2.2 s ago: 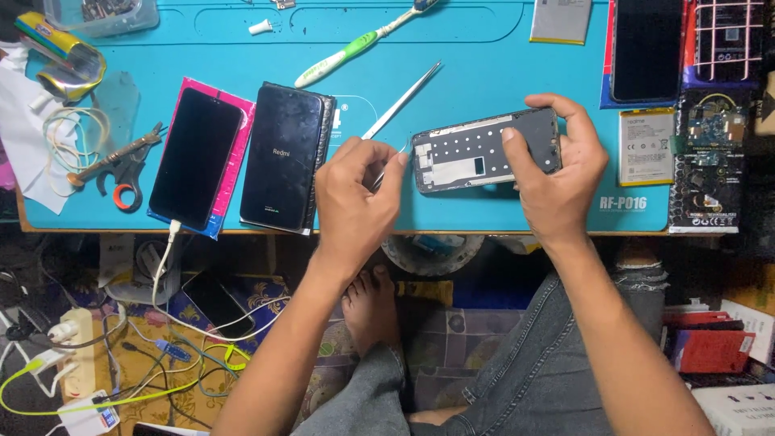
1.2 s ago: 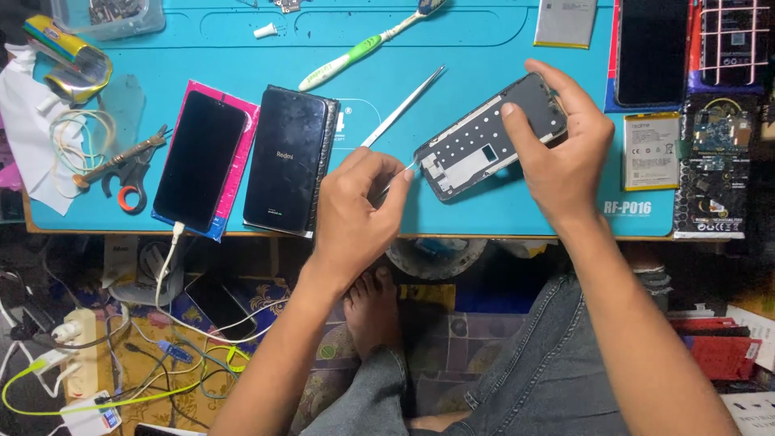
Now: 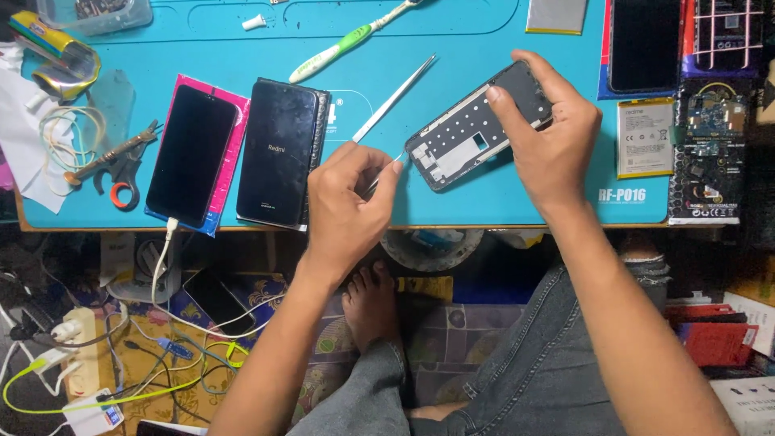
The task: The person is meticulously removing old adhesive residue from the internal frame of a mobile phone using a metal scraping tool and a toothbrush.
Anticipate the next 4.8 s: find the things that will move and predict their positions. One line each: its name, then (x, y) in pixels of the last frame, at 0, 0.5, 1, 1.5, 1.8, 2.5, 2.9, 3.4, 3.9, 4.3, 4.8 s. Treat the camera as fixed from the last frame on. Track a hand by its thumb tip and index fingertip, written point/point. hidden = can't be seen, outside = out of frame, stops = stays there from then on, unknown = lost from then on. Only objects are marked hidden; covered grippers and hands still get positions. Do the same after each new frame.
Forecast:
left hand: (394, 169)/(390, 175) (390, 164)/(388, 170) (390, 165)/(388, 172) (389, 160)/(386, 168) (391, 160)/(389, 165) (393, 157)/(391, 162) (391, 158)/(390, 165) (388, 153)/(385, 162) (392, 157)/(390, 163) stops

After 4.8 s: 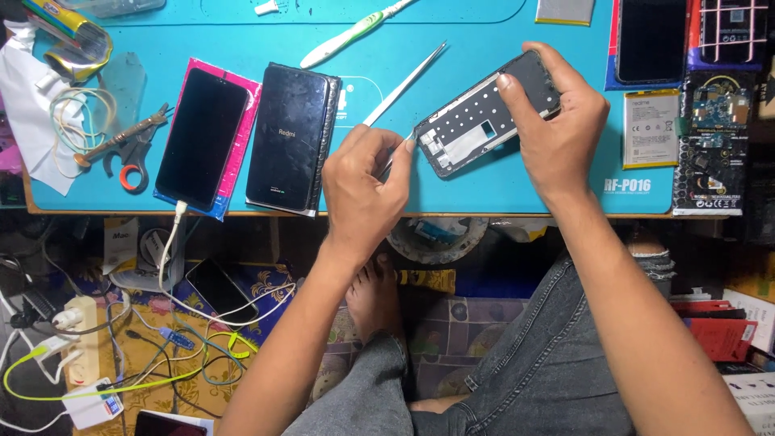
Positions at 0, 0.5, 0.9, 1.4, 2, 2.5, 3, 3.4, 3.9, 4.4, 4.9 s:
curved metal tweezers: (390, 163) (392, 157) (393, 158) (389, 160) (386, 158) (387, 158) (385, 156) (387, 159) (386, 160) (387, 159) (378, 148)
left hand: (402, 146)/(402, 153) (405, 141)/(405, 146) (406, 140)/(406, 147) (405, 140)/(404, 148) (405, 139)/(405, 150) (405, 138)/(404, 148) (401, 136)/(401, 147) (403, 139)/(402, 149) (402, 141)/(403, 150) (403, 139)/(404, 147) (401, 135)/(396, 129)

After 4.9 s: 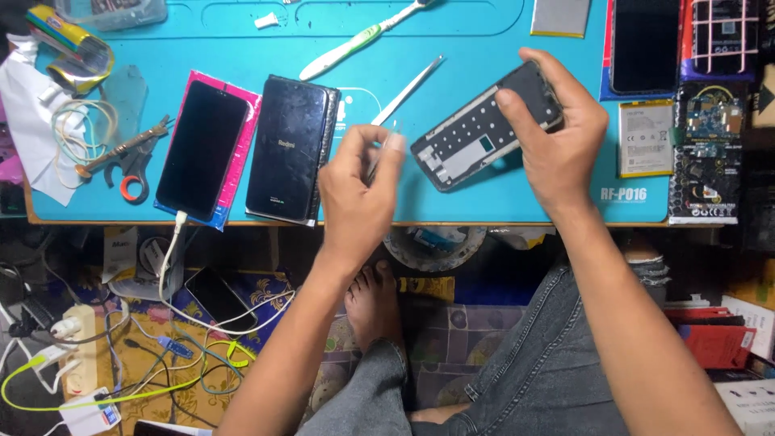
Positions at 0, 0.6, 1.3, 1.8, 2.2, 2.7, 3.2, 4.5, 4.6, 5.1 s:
phone internal frame: (488, 126) (512, 110) (501, 106) (494, 112) (499, 111) (498, 114) (497, 111) (487, 112) stops
curved metal tweezers: (378, 159) (388, 171) (409, 213) (409, 206) (414, 209) (414, 211) (414, 210) (416, 215) (416, 213) (417, 208)
left hand: (401, 146)/(396, 140) (412, 163)/(426, 164) (434, 207)/(448, 180) (436, 200)/(449, 184) (442, 206)/(455, 186) (441, 203)/(455, 189) (440, 202)/(456, 189) (442, 212)/(457, 196) (442, 207)/(458, 195) (444, 201)/(459, 192)
right hand: (502, 96)/(523, 52) (573, 73)/(479, 35) (563, 50)/(463, 42) (545, 57)/(476, 43) (549, 55)/(478, 43) (547, 57)/(478, 46) (545, 54)/(470, 49) (527, 49)/(449, 63) (525, 48)/(446, 63) (514, 50)/(442, 59)

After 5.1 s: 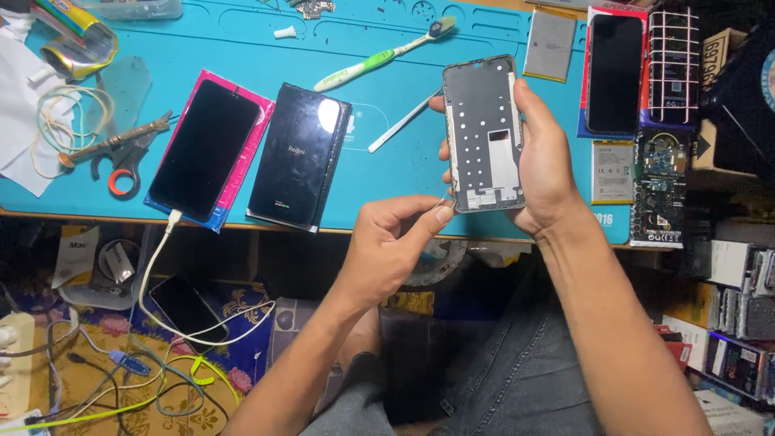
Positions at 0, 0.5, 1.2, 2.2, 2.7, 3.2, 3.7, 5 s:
phone internal frame: (484, 134) (490, 129) (559, 155) (501, 150) (502, 157) (497, 160) (499, 156) (556, 148)
curved metal tweezers: (419, 222) (418, 222) (423, 215) (397, 201) (402, 205) (402, 201) (402, 204) (388, 156)
green and white toothbrush: (381, 58) (381, 58) (381, 58) (381, 58) (381, 58) (381, 58) (381, 58) (404, 45)
left hand: (446, 216)/(459, 208) (444, 214)/(456, 201) (441, 209)/(453, 186) (408, 191)/(416, 190) (418, 195)/(418, 192) (420, 186)/(418, 193) (418, 190)/(418, 195) (383, 64)/(390, 56)
right hand: (520, 84)/(449, 84) (535, 83)/(458, 81) (643, 191)/(563, 103) (500, 132)/(514, 111) (496, 159)/(526, 119) (492, 165)/(519, 129) (496, 155)/(519, 120) (583, 138)/(579, 103)

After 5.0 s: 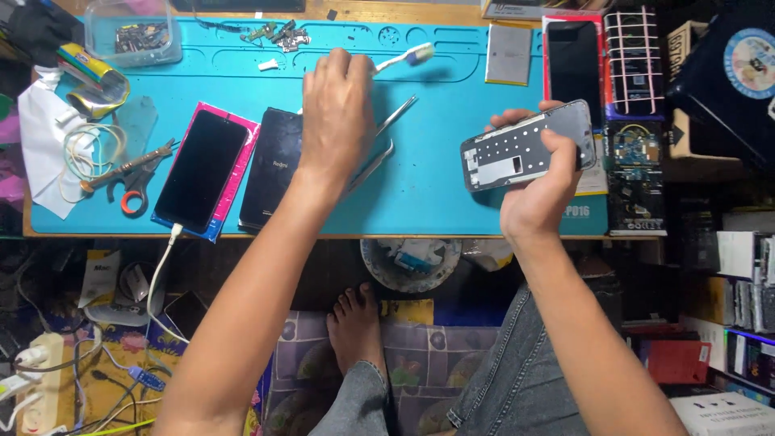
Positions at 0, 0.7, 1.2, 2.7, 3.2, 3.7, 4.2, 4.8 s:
phone internal frame: (528, 148) (562, 180) (534, 184) (496, 180) (480, 176) (470, 158) (491, 159) (492, 160)
curved metal tweezers: (371, 168) (371, 168) (371, 168) (371, 168) (375, 187) (380, 207) (374, 215) (298, 183)
green and white toothbrush: (375, 69) (403, 255) (414, 254) (383, 76) (384, 105) stops
left hand: (363, 86)/(368, 79) (416, 253)/(427, 217) (410, 257)/(440, 226) (369, 97)/(380, 77) (387, 157)/(384, 159) (412, 195)/(414, 201) (391, 207)/(397, 190) (311, 184)/(299, 178)
right hand: (550, 137)/(546, 105) (668, 139)/(593, 123) (629, 135)/(558, 130) (531, 150)/(521, 132) (484, 155)/(498, 133) (477, 146)/(498, 115) (593, 140)/(493, 107) (588, 142)/(491, 109)

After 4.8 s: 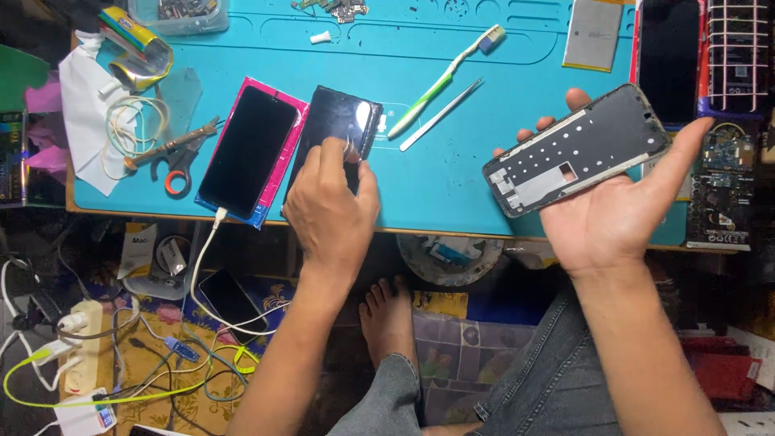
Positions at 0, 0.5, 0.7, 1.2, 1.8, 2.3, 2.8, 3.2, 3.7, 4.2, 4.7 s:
phone internal frame: (575, 151) (582, 145) (573, 142) (569, 151) (569, 157) (557, 157) (539, 149) (536, 156) (531, 152) (525, 150) (524, 151)
curved metal tweezers: (345, 165) (343, 166) (403, 175) (450, 211) (449, 212) (444, 211) (429, 203) (433, 195) (439, 199) stops
left hand: (357, 167)/(348, 159) (362, 171)/(352, 155) (407, 183)/(410, 150) (469, 204)/(477, 189) (471, 205)/(480, 190) (461, 203)/(468, 194) (444, 194)/(444, 191) (446, 188)/(441, 188) (450, 197)/(446, 194) (453, 199)/(450, 201) (451, 193)/(448, 195)
right hand: (708, 135)/(580, 94) (699, 137)/(593, 87) (684, 143)/(595, 88) (671, 157)/(604, 101) (675, 171)/(597, 110) (668, 161)/(584, 111) (542, 135)/(547, 97) (535, 144)/(551, 113) (530, 143)/(585, 113) (531, 142)/(578, 108) (530, 140)/(575, 107)

